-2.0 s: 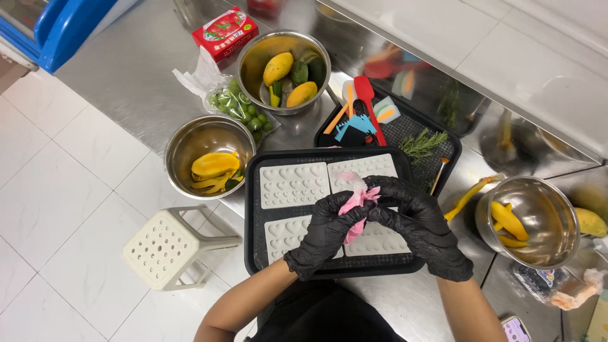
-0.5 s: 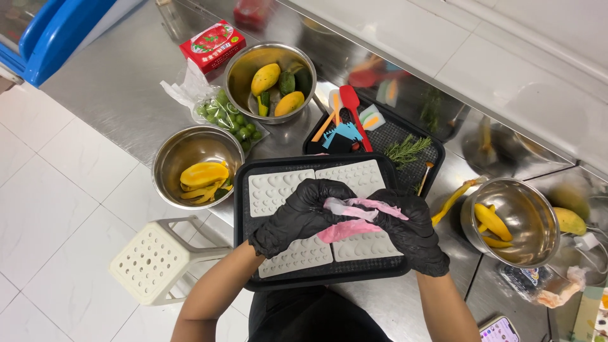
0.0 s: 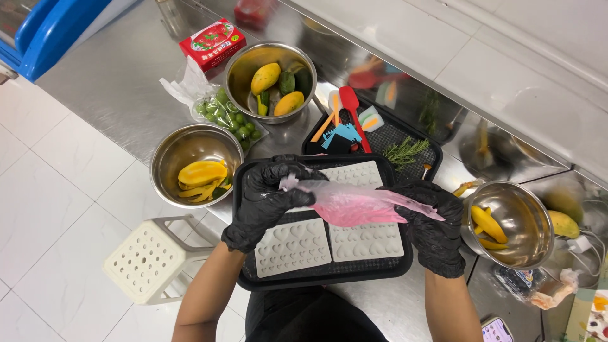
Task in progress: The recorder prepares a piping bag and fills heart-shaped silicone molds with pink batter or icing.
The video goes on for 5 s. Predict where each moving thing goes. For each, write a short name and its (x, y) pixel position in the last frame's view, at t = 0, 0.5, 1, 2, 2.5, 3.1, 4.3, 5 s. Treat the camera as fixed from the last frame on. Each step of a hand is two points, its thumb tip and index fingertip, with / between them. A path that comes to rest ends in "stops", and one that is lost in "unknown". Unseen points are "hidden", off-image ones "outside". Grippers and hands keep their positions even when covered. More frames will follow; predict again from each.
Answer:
piping bag of pink icing: (353, 205) (360, 213) (301, 163) (333, 207) (380, 259) (384, 240) (354, 262) (373, 245)
gray cloth: hidden hidden hidden hidden (418, 234) (433, 233) (413, 293) (440, 300)
left hand: (313, 203)/(302, 183) (319, 207)/(370, 180) (324, 143)/(321, 154) (327, 168)/(333, 175) (382, 246)/(377, 250) (384, 258)/(396, 246) (375, 271)/(387, 253) (383, 234)/(393, 222)
right hand: (397, 205)/(402, 198) (377, 214)/(365, 188) (415, 255)/(420, 241) (388, 280)/(394, 270) (411, 306)/(427, 277) (425, 240)/(436, 232) (382, 236)/(372, 222) (404, 189)/(380, 199)

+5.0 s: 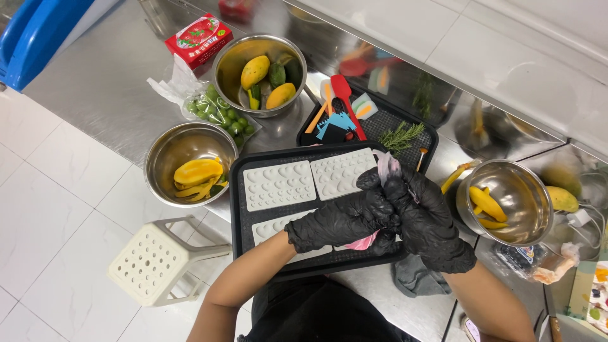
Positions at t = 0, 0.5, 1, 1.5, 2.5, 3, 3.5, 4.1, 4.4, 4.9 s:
piping bag of pink icing: (366, 237) (381, 226) (398, 226) (388, 204) (324, 274) (369, 254) (382, 241) (375, 212) (371, 196) (371, 223)
left hand: (376, 226)/(386, 213) (380, 251)/(404, 222) (381, 238)/(397, 219) (373, 232)/(386, 211) (371, 255)/(375, 259) (357, 266)/(351, 252) (345, 235)/(343, 224) (354, 223)/(357, 210) (352, 209)/(360, 207) (362, 238)/(359, 231)
right hand: (391, 180)/(369, 191) (410, 170)/(397, 184) (430, 175)/(412, 197) (439, 231)/(402, 181) (397, 269)/(380, 236) (388, 260)/(391, 252) (393, 235)/(384, 246) (412, 234)/(400, 226) (409, 265)/(384, 248) (442, 231)/(414, 207)

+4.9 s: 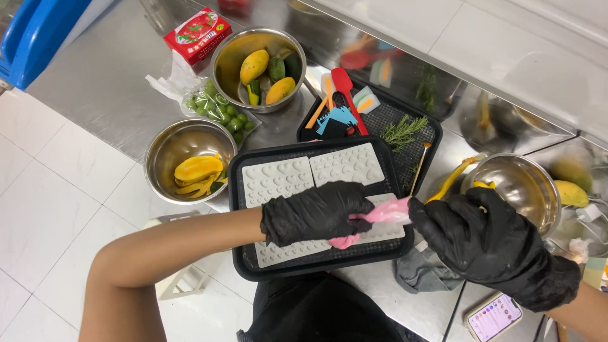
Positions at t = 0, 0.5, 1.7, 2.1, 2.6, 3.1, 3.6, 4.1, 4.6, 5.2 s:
piping bag of pink icing: (374, 216) (408, 184) (405, 188) (372, 212) (359, 228) (311, 226) (305, 222) (303, 222) (302, 209) (306, 217)
left hand: (365, 230)/(361, 223) (390, 177)/(398, 164) (386, 210)/(385, 204) (374, 201)/(380, 207) (374, 222)/(378, 224) (361, 216)/(351, 224) (353, 214)/(344, 220) (344, 218)/(339, 219) (337, 230)/(331, 226) (349, 212)/(334, 219)
right hand: (447, 223)/(419, 199) (361, 209)/(360, 202) (414, 314)/(418, 295) (420, 234)/(399, 205) (438, 236)/(415, 214) (466, 235)/(454, 203) (455, 236)/(454, 214) (444, 237)/(442, 219) (438, 238)/(436, 219) (434, 245)/(435, 230)

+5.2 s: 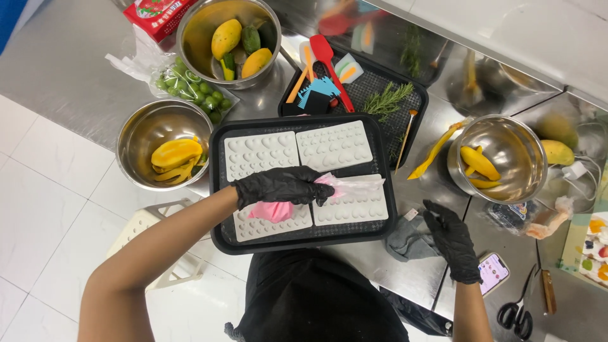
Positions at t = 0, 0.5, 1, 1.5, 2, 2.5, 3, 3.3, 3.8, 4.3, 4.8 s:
piping bag of pink icing: (285, 204) (312, 197) (393, 266) (335, 208) (409, 227) (375, 211) (323, 245) (387, 202) (362, 154) (397, 299) (355, 208)
gray cloth: (410, 238) (411, 253) (452, 195) (425, 181) (532, 215) (377, 265) stops
left hand: (330, 196)/(316, 204) (328, 192)/(340, 200) (420, 248)/(433, 236) (404, 234)/(406, 219) (400, 245)/(402, 235) (371, 216)/(380, 219) (371, 235)/(390, 221) (365, 223)/(364, 212) (369, 138)/(355, 125) (384, 286)/(415, 271) (337, 203)/(355, 179)
right hand: (424, 220)/(424, 205) (430, 247)/(419, 241) (441, 213)/(461, 191) (466, 160)/(456, 147) (580, 188)/(561, 168) (438, 253)/(455, 221) (406, 233)/(392, 200) (437, 209)/(413, 178) (392, 159)/(381, 170) (376, 202)/(365, 184) (372, 193)/(366, 170)

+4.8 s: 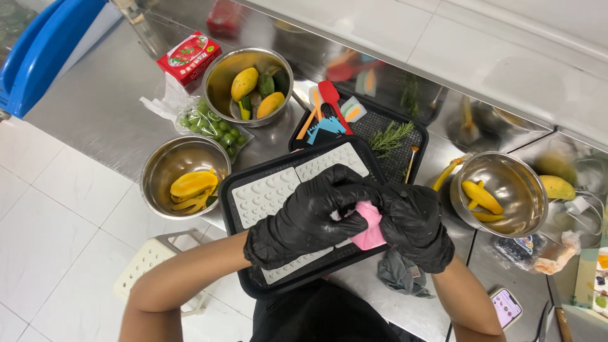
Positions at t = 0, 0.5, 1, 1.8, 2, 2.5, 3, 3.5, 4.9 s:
piping bag of pink icing: (368, 226) (362, 195) (367, 195) (356, 205) (358, 197) (345, 218) (357, 243) (356, 233) (349, 229)
left hand: (353, 220)/(369, 198) (363, 194)/(360, 182) (362, 200)/(368, 189) (358, 196)/(368, 191) (360, 195)/(369, 185) (357, 236)/(365, 199) (370, 247)/(359, 247) (368, 229)/(356, 222) (359, 235)/(359, 230)
right hand: (381, 215)/(376, 193) (367, 208)/(376, 177) (369, 202)/(383, 184) (372, 206)/(381, 183) (366, 203)/(379, 183) (359, 225)/(355, 216) (376, 224)/(371, 215) (364, 233)/(365, 219) (387, 211)/(370, 206)

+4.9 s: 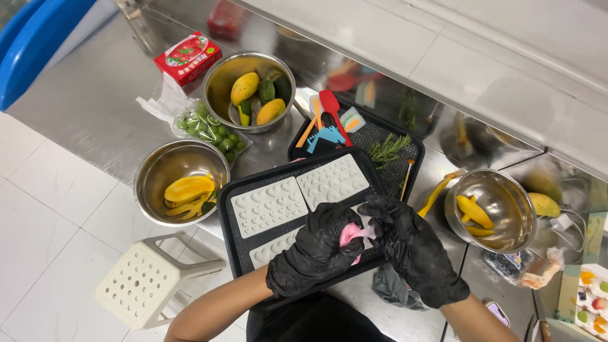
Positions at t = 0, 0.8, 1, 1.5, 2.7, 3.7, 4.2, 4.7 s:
piping bag of pink icing: (351, 237) (361, 216) (365, 221) (360, 214) (359, 244) (354, 252) (316, 254) (395, 231)
left hand: (362, 244)/(362, 239) (370, 218)/(375, 194) (363, 224)/(370, 204) (375, 221)/(366, 218) (353, 251)/(356, 236) (361, 260)/(363, 256) (349, 235)/(346, 237) (397, 184)/(398, 193)
right hand: (390, 221)/(372, 215) (372, 216)/(369, 207) (373, 223)/(367, 216) (401, 198)/(386, 194) (386, 244)/(381, 246) (379, 251)/(372, 242) (457, 287)/(443, 281) (375, 279)/(380, 269)

